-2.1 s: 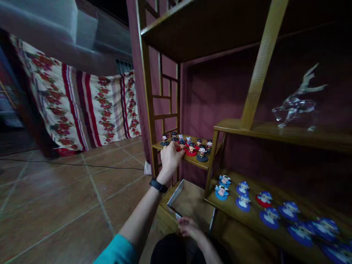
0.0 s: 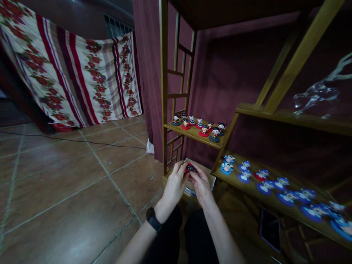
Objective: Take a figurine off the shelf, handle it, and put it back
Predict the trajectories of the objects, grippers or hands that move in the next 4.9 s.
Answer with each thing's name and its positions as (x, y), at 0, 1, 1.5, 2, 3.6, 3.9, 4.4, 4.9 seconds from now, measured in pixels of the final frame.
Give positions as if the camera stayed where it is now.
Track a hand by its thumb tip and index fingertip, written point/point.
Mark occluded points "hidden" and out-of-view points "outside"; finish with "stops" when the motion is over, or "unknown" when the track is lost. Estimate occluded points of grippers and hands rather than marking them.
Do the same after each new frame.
small black-haired figurine on a red base: (189, 169) (191, 183) (189, 181) (189, 179) (187, 182) (188, 182) (187, 181) (191, 182)
left hand: (188, 173)/(190, 164) (187, 184)/(191, 180) (185, 180)/(188, 178) (187, 180)/(189, 176) (188, 182)/(188, 182) (189, 183)/(189, 182) stops
right hand: (192, 172)/(192, 164) (195, 184)/(194, 175) (193, 181)/(192, 174) (191, 182)/(191, 175) (189, 184)/(188, 181) (189, 184)/(189, 182) stops

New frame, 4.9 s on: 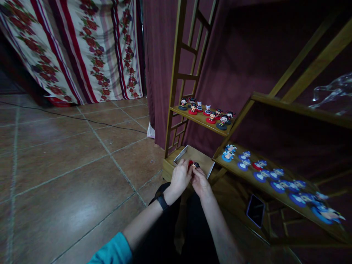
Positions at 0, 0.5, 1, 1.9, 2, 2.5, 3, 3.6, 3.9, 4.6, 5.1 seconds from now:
small black-haired figurine on a red base: (193, 165) (199, 168) (199, 170) (192, 173) (192, 173) stops
left hand: (192, 167)/(193, 163) (194, 171)/(197, 163) (194, 172)/(198, 164) (192, 174)/(193, 173) (192, 174)/(192, 173) (192, 172)/(189, 172) stops
right hand: (193, 169)/(193, 164) (195, 170)/(196, 164) (195, 172)/(197, 164) (194, 176)/(195, 171) (193, 175)/(195, 171) (191, 174)/(192, 171) stops

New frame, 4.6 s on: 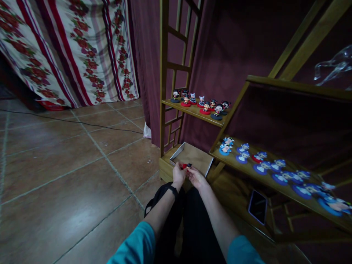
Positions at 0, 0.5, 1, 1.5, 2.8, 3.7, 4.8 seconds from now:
left hand: (187, 169)/(184, 166) (188, 168)/(185, 168) (188, 168)/(186, 167) (189, 168)/(188, 167) (192, 172)/(193, 167) (192, 174)/(196, 170) (187, 170)/(191, 164)
right hand: (188, 169)/(189, 167) (187, 170)/(189, 167) (187, 170)/(190, 168) (188, 170)/(191, 168) (193, 170)/(193, 163) stops

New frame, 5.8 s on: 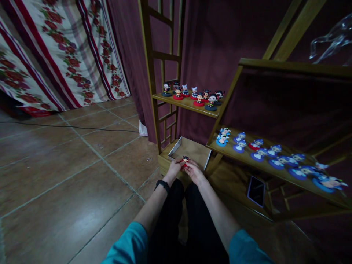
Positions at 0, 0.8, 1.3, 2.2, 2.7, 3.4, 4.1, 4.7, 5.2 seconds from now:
small black-haired figurine on a red base: (184, 162) (185, 162) (185, 160) (184, 162) (176, 152) (179, 95) (192, 92) stops
left hand: (187, 162)/(187, 161) (187, 161)/(188, 162) (189, 165)/(185, 160) (190, 168)/(187, 164) (181, 155)/(178, 152) (186, 104)/(177, 91) (192, 101)/(182, 91) stops

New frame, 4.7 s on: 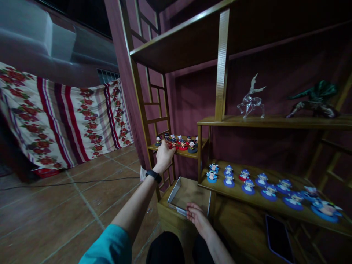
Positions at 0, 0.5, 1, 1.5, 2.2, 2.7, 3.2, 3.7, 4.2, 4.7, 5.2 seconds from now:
left hand: (176, 148)/(170, 144) (177, 148)/(171, 143) (177, 148)/(172, 144) (169, 145)/(164, 140) (169, 145)/(162, 140) (167, 145)/(163, 139) (177, 148)/(173, 140) (175, 146)/(172, 139) (193, 153)/(189, 142) (195, 152)/(190, 141) (187, 149)/(181, 140)

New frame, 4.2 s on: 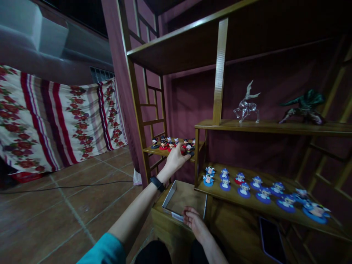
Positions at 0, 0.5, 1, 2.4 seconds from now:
left hand: (190, 156)/(186, 145) (192, 155)/(186, 144) (183, 152)/(178, 143) (174, 150)/(168, 142)

